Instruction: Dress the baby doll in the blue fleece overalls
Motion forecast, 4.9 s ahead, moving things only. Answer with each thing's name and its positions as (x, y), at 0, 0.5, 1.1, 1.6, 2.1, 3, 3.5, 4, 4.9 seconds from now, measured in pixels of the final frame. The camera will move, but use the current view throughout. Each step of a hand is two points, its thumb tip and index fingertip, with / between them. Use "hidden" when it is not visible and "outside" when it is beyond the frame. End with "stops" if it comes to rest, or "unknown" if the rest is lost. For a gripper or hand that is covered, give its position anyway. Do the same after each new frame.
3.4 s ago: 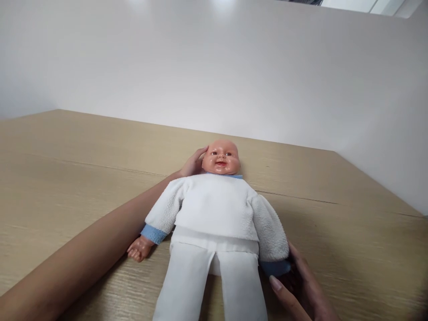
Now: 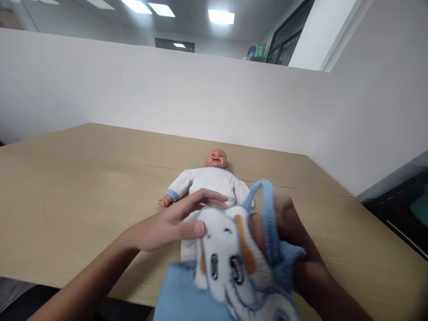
blue fleece overalls: (231, 285) (233, 190) (228, 191) (226, 192) (222, 189) (222, 198) (230, 180) (231, 183) (209, 241)
left hand: (205, 231)/(220, 208) (229, 145)/(225, 152) (241, 151)/(234, 155) (212, 176)/(220, 168) (220, 164)/(221, 162) unknown
right hand: (261, 241)/(260, 218) (259, 163)/(238, 140) (240, 179)/(234, 167) (235, 164)/(231, 156) (240, 192)/(226, 173) (238, 197)/(222, 186) (246, 188)/(246, 194) (244, 212)/(222, 189) (211, 243)/(208, 240)

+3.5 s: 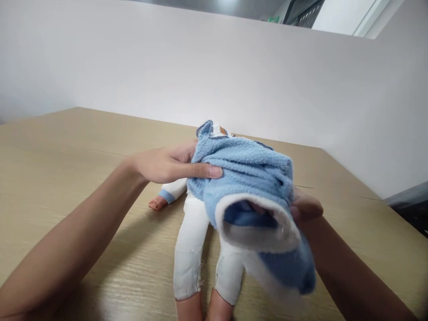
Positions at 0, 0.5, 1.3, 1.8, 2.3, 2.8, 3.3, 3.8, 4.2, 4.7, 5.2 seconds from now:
blue fleece overalls: (247, 192) (252, 200) (211, 269) (217, 221) (202, 287) (197, 295) (199, 289) (201, 258) (208, 237) (210, 245) (215, 255)
left hand: (227, 182)/(210, 187) (224, 208)/(220, 201) (196, 257)/(195, 256) (200, 222)/(200, 218) (180, 285)/(182, 278) (181, 290)/(178, 302) (177, 298)/(185, 262) (181, 255)/(182, 229) (185, 242)/(194, 215) (181, 262)/(190, 211) (193, 207)/(192, 186)
right hand: (282, 214)/(270, 212) (284, 270)/(233, 205) (214, 273)/(209, 267) (219, 225)/(218, 225) (210, 290)/(211, 288) (202, 297)/(200, 281) (203, 298)/(197, 264) (208, 270)/(199, 248) (216, 258)/(208, 205) (216, 268)/(206, 217) (243, 248)/(245, 228)

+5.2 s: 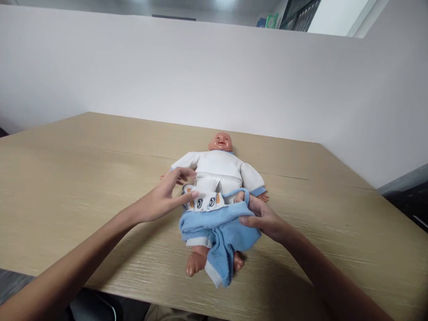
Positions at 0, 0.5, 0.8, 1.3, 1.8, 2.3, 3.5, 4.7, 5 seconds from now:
blue fleece overalls: (217, 227) (223, 231) (223, 228) (226, 225) (229, 229) (230, 224) (223, 254) (223, 230) (223, 229)
left hand: (198, 190)/(197, 175) (227, 229)/(230, 216) (211, 240)/(232, 228) (215, 236)/(230, 227) (208, 249)/(225, 239) (214, 233)/(229, 222) (216, 246)/(231, 221) (221, 239)/(234, 210) (218, 239)/(230, 208)
right hand: (239, 220)/(242, 208) (247, 235)/(236, 220) (248, 206)/(234, 206) (251, 211)/(241, 212) (255, 226)/(239, 217) (278, 251)/(235, 232) (239, 266)/(241, 263) (245, 240)/(253, 217) (246, 238)/(247, 213)

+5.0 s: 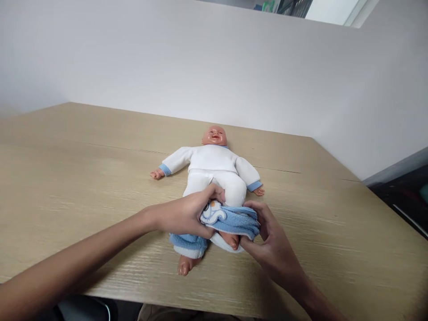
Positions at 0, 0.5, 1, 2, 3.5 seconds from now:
blue fleece overalls: (217, 225) (215, 223) (215, 222) (212, 211) (210, 201)
left hand: (213, 236)/(224, 204) (209, 233)/(222, 203) (209, 226)/(222, 211) (188, 202)/(191, 188) (188, 174)/(184, 177)
right hand: (241, 233)/(242, 208) (233, 231)/(238, 207) (240, 227)/(244, 221) (240, 192)/(236, 188) (234, 178)/(234, 184)

